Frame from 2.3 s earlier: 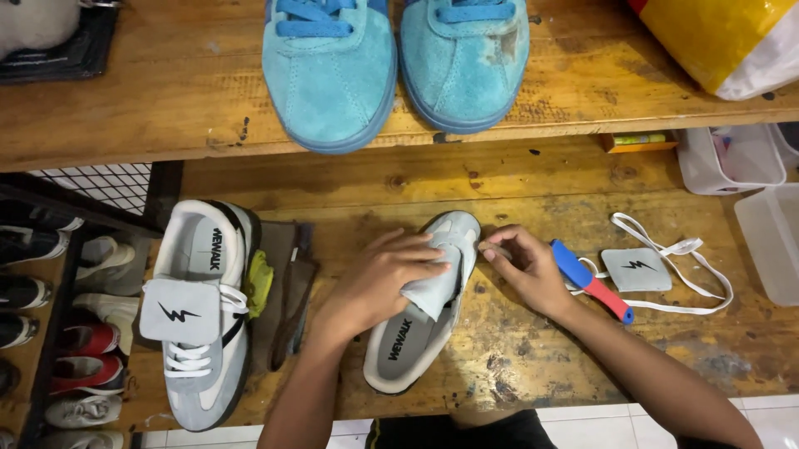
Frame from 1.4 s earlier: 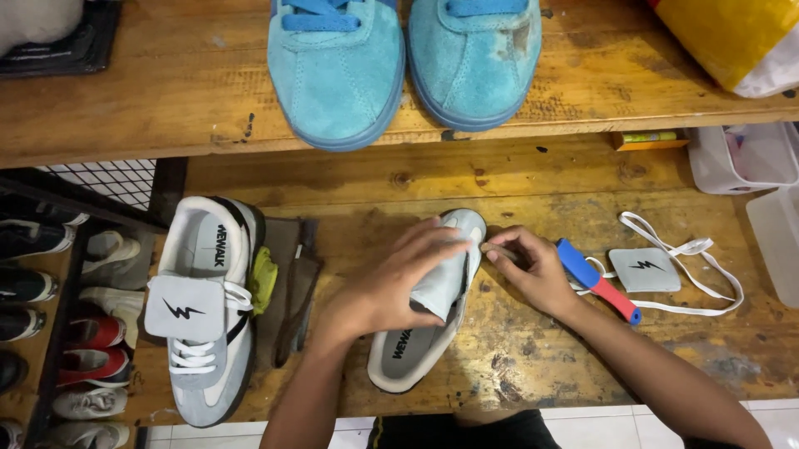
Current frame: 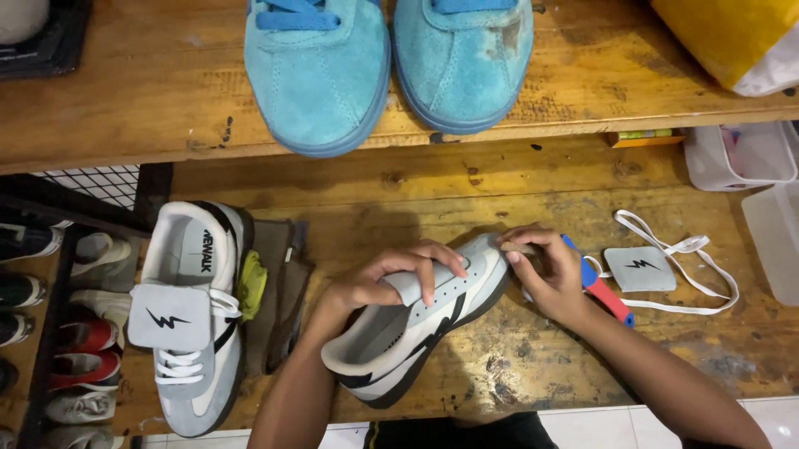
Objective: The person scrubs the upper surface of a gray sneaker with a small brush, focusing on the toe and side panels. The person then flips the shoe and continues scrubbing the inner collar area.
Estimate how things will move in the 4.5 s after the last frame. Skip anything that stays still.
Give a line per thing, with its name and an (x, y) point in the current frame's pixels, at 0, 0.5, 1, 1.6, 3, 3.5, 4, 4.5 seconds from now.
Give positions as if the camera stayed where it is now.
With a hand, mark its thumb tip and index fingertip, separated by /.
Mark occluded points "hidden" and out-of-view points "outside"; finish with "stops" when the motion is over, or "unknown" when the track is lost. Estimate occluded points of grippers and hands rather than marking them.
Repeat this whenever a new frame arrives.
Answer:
unlaced gray and white sneaker: (422, 318) (434, 316) stops
small tan scrubbing block: (506, 246) (486, 257) (484, 262) (484, 265) (475, 294) stops
left hand: (408, 301)/(430, 304) (454, 331)/(465, 319) (473, 335)/(472, 269) (471, 339)/(473, 262) (470, 331)/(468, 282) (468, 346)/(457, 303) (467, 336)/(454, 319) (464, 329)/(457, 317)
right hand: (509, 253)/(513, 242) (489, 257)/(486, 249) (490, 259)/(483, 253) (489, 265)/(481, 269) (477, 294)/(469, 293) (484, 285)/(476, 281) (484, 287)/(475, 282) (487, 289)/(478, 292)

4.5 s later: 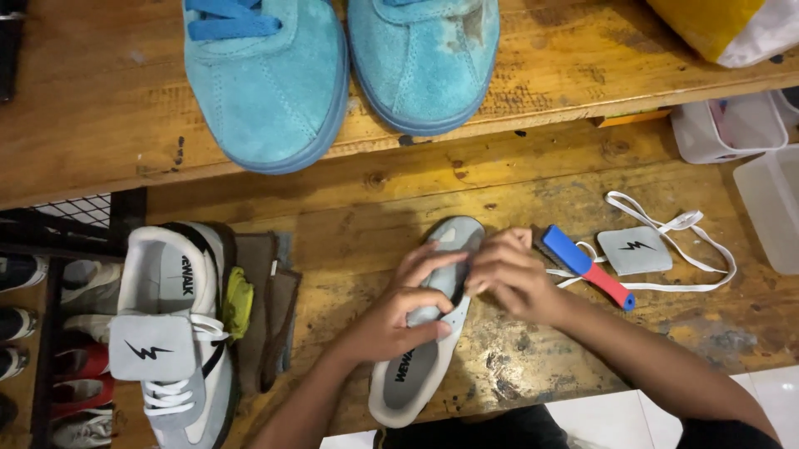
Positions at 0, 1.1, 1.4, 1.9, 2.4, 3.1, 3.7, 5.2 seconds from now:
small tan scrubbing block: (471, 289) hidden hidden hidden (464, 291) (466, 280) (468, 271) hidden
left hand: (456, 329)/(449, 317) (455, 330)/(448, 308) (455, 328)/(448, 305) (453, 323)/(447, 304) (454, 326)/(447, 303) (455, 326)/(449, 304) (457, 329)/(448, 305) (444, 322)/(454, 296)
right hand: (478, 284)/(470, 288) (466, 313)/(445, 328) (466, 311)/(455, 319) (462, 325)/(448, 330) (466, 288)/(457, 289) (467, 311)/(455, 317) (473, 265)/(466, 263) (470, 273)/(463, 277)

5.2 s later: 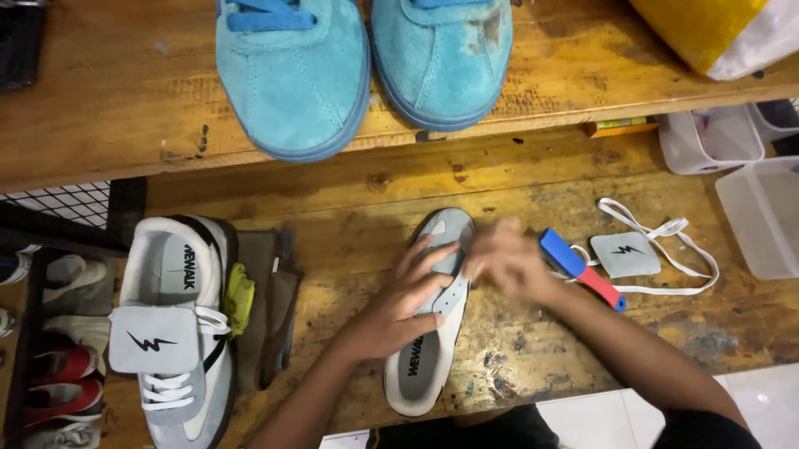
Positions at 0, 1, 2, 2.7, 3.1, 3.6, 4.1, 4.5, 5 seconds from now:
right hand: (468, 273)/(461, 277) (471, 273)/(462, 277) (472, 281)/(461, 283) (468, 292)/(459, 294) (468, 289)/(456, 293) (466, 298)/(454, 303) (478, 276)/(462, 283) (474, 292)/(460, 296) (473, 287)/(461, 285)

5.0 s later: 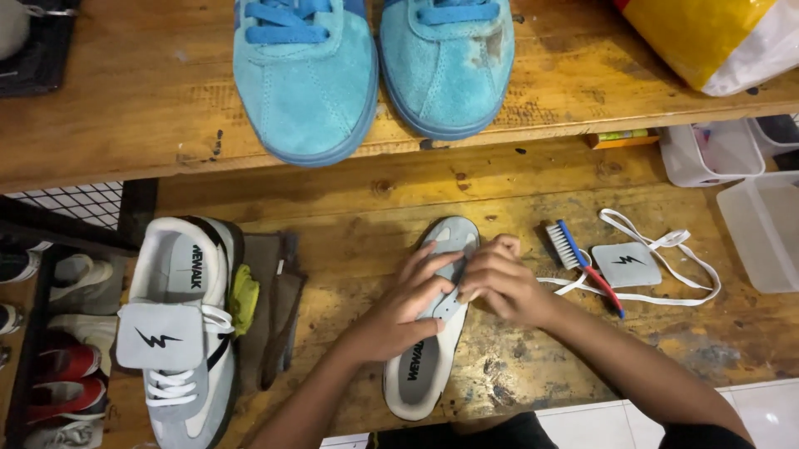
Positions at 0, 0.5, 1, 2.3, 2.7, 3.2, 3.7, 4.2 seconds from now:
small tan scrubbing block: (464, 297) (473, 268) (464, 299) (464, 292) (465, 292) (465, 292) (459, 304) (459, 304)
right hand: (472, 293)/(461, 291) (476, 271)/(468, 269) (472, 295)/(462, 291) (472, 293)/(464, 286) (472, 291)/(464, 284) (471, 293)/(464, 284) (466, 302)/(458, 296) (467, 302)/(460, 295)

